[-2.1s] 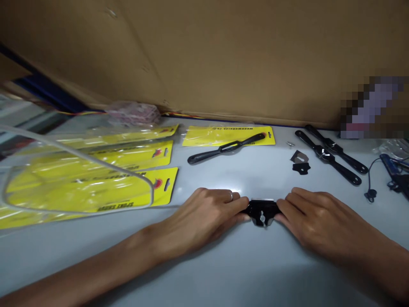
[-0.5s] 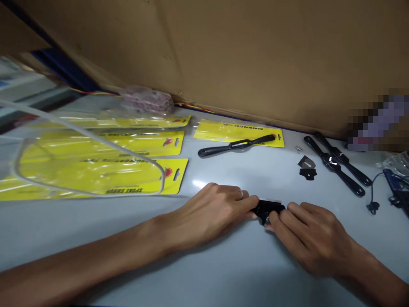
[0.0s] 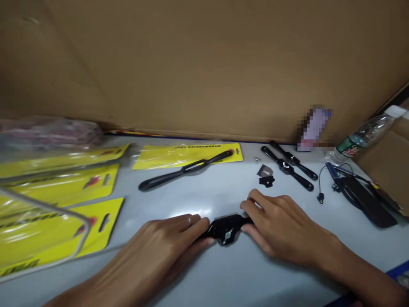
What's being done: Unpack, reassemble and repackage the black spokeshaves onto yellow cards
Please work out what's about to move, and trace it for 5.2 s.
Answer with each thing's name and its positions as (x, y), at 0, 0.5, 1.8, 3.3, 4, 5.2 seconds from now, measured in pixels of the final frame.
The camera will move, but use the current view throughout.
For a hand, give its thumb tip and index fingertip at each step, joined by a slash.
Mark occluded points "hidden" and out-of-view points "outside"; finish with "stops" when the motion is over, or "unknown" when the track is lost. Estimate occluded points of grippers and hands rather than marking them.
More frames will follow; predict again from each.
black spokeshave: (226, 228) (261, 217) hidden (304, 198) stops
black spokeshave: (194, 167) (194, 167) (221, 209) (229, 221) stops
slotted steel blade: (265, 171) (265, 171) (266, 171) (227, 223) (229, 227) (231, 226)
left hand: (212, 235)/(201, 244) (206, 228)/(204, 217) (190, 216)/(212, 205) (192, 234)/(217, 223) (183, 248)/(225, 227) (184, 244)/(223, 230)
right hand: (244, 226)/(245, 219) (294, 212)/(283, 222) (264, 177)/(268, 169) (230, 208)/(228, 217) (233, 210)/(230, 222) (269, 186)/(275, 187)

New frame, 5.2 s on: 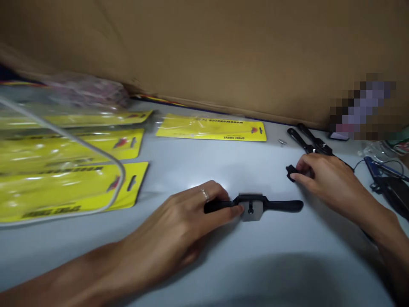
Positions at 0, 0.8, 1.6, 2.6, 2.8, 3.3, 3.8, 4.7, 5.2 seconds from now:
small black cap plate: (292, 172) (283, 169) (246, 210) (255, 205) (254, 208) stops
silver thumb screw: (282, 142) (282, 142) (282, 142) (282, 142) (277, 154) (256, 208) (250, 211) (250, 210) (254, 210)
left hand: (204, 218)/(243, 212) (212, 210)/(242, 205) (212, 211)/(232, 210) (202, 220)/(250, 212) (203, 217)/(251, 212) (200, 226)/(248, 212) stops
right hand: (291, 174)/(298, 176) (288, 169)/(289, 170) (257, 202)/(253, 211) (288, 151)/(284, 148) (286, 143)/(282, 144) (260, 203)/(257, 211) (257, 203)/(253, 215) (263, 202)/(246, 204) (261, 212)/(256, 208)

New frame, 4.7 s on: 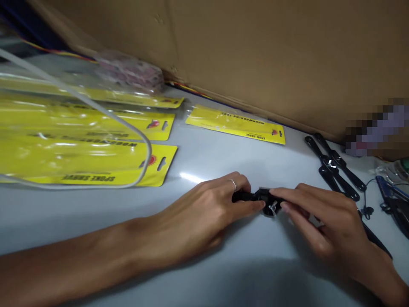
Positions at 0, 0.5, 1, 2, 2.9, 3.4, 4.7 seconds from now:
right hand: (286, 202)/(269, 201) (281, 212)/(275, 207) (288, 210)/(272, 221) (277, 212)/(267, 218) (276, 207)/(276, 220) (290, 212)/(268, 206) (273, 209)/(269, 218)

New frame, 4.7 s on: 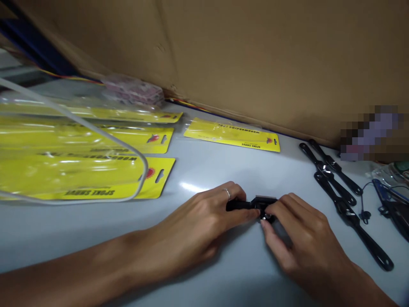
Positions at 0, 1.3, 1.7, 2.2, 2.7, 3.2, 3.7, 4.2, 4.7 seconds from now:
right hand: (268, 217)/(265, 226) (281, 225)/(261, 216) (275, 217)/(263, 218) (280, 217)/(264, 227) (273, 212)/(262, 223) (270, 220)/(266, 225) (273, 204)/(276, 223) (267, 212)/(275, 226) (283, 211)/(280, 224)

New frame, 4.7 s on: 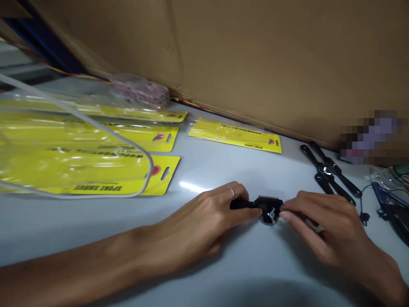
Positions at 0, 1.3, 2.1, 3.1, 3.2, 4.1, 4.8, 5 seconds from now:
left hand: (221, 221)/(263, 216) (220, 221)/(263, 217) (222, 222)/(263, 219) (225, 217)/(265, 207) (228, 214)/(263, 203) (237, 210)/(261, 202) (230, 212)/(263, 202) (231, 212)/(263, 201)
right hand: (284, 210)/(281, 223) (275, 218)/(269, 216) (279, 218)/(269, 214) (280, 219)/(273, 220) (276, 220)/(275, 225) (283, 220)/(283, 231) (297, 216)/(283, 223) (299, 218)/(276, 219)

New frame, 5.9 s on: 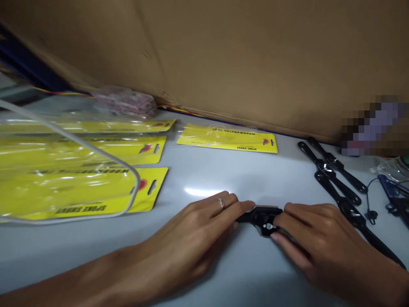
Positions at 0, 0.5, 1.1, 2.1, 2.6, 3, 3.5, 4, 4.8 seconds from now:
black spokeshave: (266, 217) (266, 219) (266, 218) (266, 221) (261, 227) (257, 238) stops
small black cap plate: (267, 223) (268, 225) (266, 224) (267, 227) (262, 234) (257, 246) (257, 247) (257, 250) (256, 247)
silver thumb screw: (269, 226) (269, 226) (268, 226) (269, 229) (262, 235) (256, 248) (256, 249) (257, 253) (256, 249)
left hand: (224, 222)/(258, 208) (226, 223)/(257, 209) (229, 222)/(256, 208) (220, 225)/(259, 210) (248, 238)/(241, 229) (254, 257)/(230, 245) (254, 257)/(232, 244) (250, 253)/(230, 249) (248, 249)/(230, 248)
right hand: (282, 234)/(282, 246) (281, 234)/(270, 221) (279, 230)/(283, 221) (279, 226)/(285, 236) (276, 238)/(282, 232) (273, 245)/(278, 241) (282, 236)/(279, 236) (283, 237)/(277, 248) (285, 235)/(274, 244)

